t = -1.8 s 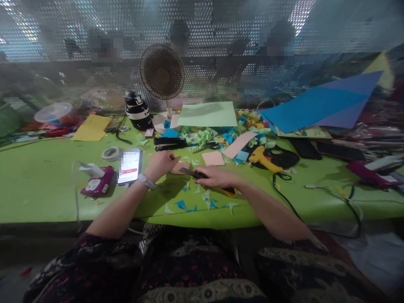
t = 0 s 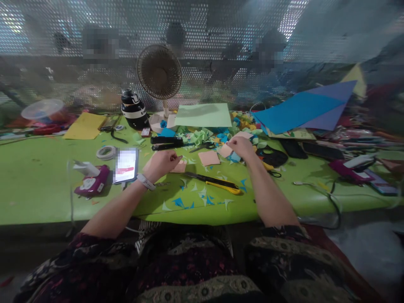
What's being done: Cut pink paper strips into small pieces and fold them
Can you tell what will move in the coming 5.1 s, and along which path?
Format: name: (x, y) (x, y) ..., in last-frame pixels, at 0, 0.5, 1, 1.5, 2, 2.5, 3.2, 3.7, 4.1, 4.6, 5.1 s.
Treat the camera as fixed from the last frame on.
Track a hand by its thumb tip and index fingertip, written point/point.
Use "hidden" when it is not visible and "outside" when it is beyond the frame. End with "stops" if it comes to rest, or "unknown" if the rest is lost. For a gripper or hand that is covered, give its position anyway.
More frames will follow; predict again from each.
long pink paper strip: (234, 144) (177, 153) (189, 165) (187, 161) (185, 164) (185, 165) (184, 171) (185, 173) (186, 174) (184, 170) (191, 162)
left hand: (183, 157)/(175, 164) (182, 148)/(187, 149) (193, 166)/(199, 171) (199, 176)/(200, 179) (199, 177)/(198, 182) (199, 175)/(199, 180) (199, 182)/(199, 189) (202, 184)/(205, 191) (202, 182)/(205, 192) (201, 171)/(200, 184) (200, 172)/(195, 174)
right hand: (227, 142)/(230, 146) (186, 182)/(184, 183) (195, 160)/(194, 160) (195, 160)/(191, 158) (192, 166)/(184, 159) (191, 164)/(186, 154) (191, 175)/(180, 163) (188, 176)/(180, 168) (187, 176)/(180, 169) (190, 165)/(185, 161) (198, 156)/(195, 158)

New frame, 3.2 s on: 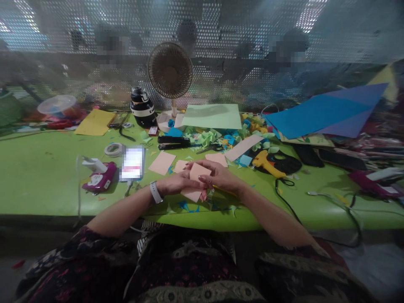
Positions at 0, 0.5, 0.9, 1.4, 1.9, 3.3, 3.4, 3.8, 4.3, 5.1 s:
long pink paper strip: (196, 181) (198, 184) (198, 184) (196, 180) (202, 170) (204, 150) (204, 147) (204, 147) (201, 144) (206, 143)
left hand: (206, 186)/(205, 193) (209, 189)/(211, 196) (209, 186)/(211, 196) (208, 174)/(206, 188) (207, 175)/(201, 177) (202, 164)/(200, 171) (202, 163)/(199, 170) (202, 164)/(197, 169) (200, 161)/(197, 166) (196, 161)/(196, 163)
right hand: (197, 179)/(186, 165) (194, 179)/(186, 170) (193, 179)/(186, 171) (196, 168)/(191, 163) (205, 158)/(202, 160) (203, 160)/(207, 163) (201, 165)/(203, 165) (201, 168)/(202, 168) (203, 164)/(206, 165) (209, 159)/(214, 163)

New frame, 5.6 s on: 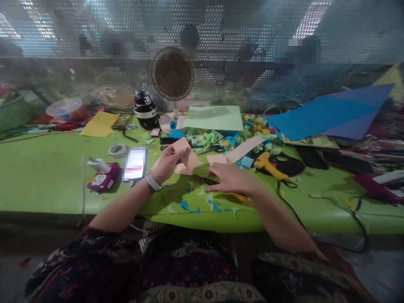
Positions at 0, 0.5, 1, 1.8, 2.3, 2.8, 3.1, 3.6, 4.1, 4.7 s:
yellow and black utility knife: (222, 187) (219, 182) (223, 161) (220, 167) (219, 170) (219, 173) (217, 173) (214, 174) (207, 184) (208, 186)
long pink paper strip: (186, 155) (182, 150) (182, 150) (186, 153) (186, 155) (187, 156) (187, 156) (187, 156) (186, 155) (192, 162)
left hand: (190, 149)/(186, 149) (184, 144)/(181, 144) (184, 145)/(181, 145) (189, 150)/(189, 149) (190, 151)/(189, 151) (189, 150)/(188, 151) (189, 150)/(188, 151) (190, 150)/(188, 152) (189, 150)/(187, 149) (195, 158)/(193, 155)
right hand: (205, 188)/(210, 180) (213, 184)/(213, 182) (220, 161)/(210, 156) (214, 166)/(204, 160) (211, 170)/(202, 167) (209, 171)/(199, 169) (206, 172)/(199, 170) (203, 173)/(197, 172) (201, 186)/(195, 186) (202, 170)/(204, 172)

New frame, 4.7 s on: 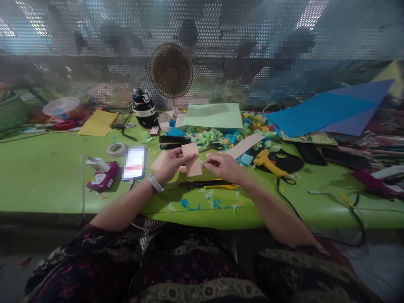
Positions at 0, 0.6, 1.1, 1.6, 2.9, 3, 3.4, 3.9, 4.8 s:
long pink paper strip: (192, 160) (194, 164) (195, 165) (195, 166) (197, 159) (197, 159) (199, 158) (200, 159) (201, 161)
right hand: (202, 168)/(204, 170) (202, 168)/(202, 169) (202, 170)/(202, 173) (203, 169)/(202, 173) (201, 159)/(203, 162) (202, 158)/(204, 161) (202, 158)/(206, 160) (202, 158)/(207, 160) (204, 155)/(206, 158)

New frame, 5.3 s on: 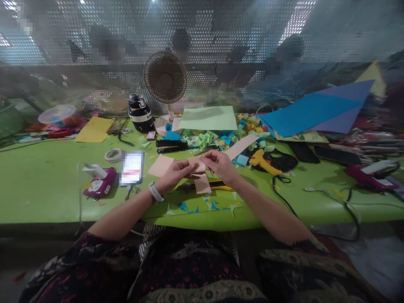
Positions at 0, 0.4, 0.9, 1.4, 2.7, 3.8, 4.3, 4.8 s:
yellow and black utility knife: (206, 185) (206, 185) (206, 185) (206, 185) (206, 185) (206, 185) (205, 184) (219, 151)
long pink paper strip: (198, 164) (199, 163) (195, 159) (195, 160) (196, 160) (185, 150) stops
short pink paper rectangle: (202, 183) (202, 183) (202, 183) (202, 183) (202, 183) (211, 161) (207, 164) (207, 164)
left hand: (198, 166)/(201, 167) (201, 171)/(199, 175) (197, 167)/(197, 171) (197, 168)/(196, 173) (196, 166)/(193, 168) (187, 154)/(185, 156) (184, 149)/(181, 154) (182, 149)/(175, 159)
right hand: (199, 158)/(203, 161) (200, 156)/(205, 160) (198, 166)/(204, 169) (200, 167)/(205, 169) (199, 170)/(204, 172) (213, 158)/(215, 149) (213, 189)/(210, 184) (230, 161)/(225, 153)

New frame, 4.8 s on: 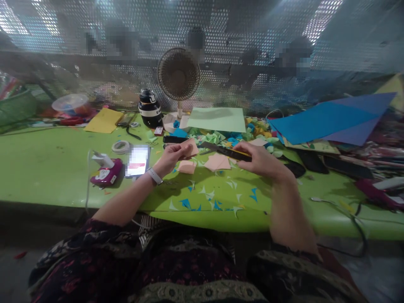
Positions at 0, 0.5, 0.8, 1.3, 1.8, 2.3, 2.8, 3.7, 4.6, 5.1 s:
yellow and black utility knife: (227, 151) (224, 154) (224, 153) (225, 154) (225, 155) (224, 156) (223, 156) (213, 160) (206, 187) (206, 187)
long pink paper strip: (190, 148) (191, 149) (191, 149) (191, 150) (190, 149) (190, 149) (190, 148) (193, 153) (198, 160) (203, 161)
left hand: (190, 146)/(181, 156) (191, 148)/(183, 157) (190, 148)/(183, 157) (190, 148)/(184, 156) (190, 147)/(182, 156) (190, 146)/(181, 156) (190, 147)/(183, 155) (194, 150)/(189, 157) (201, 160)/(196, 163) (196, 154)/(197, 160)
right hand: (238, 163)/(232, 155) (233, 164)/(229, 156) (233, 163)/(229, 156) (235, 163)/(230, 156) (236, 164)/(231, 157) (235, 165)/(230, 157) (232, 165)/(228, 157) (222, 168)/(217, 162) (201, 168)/(206, 169) (206, 158)/(209, 165)

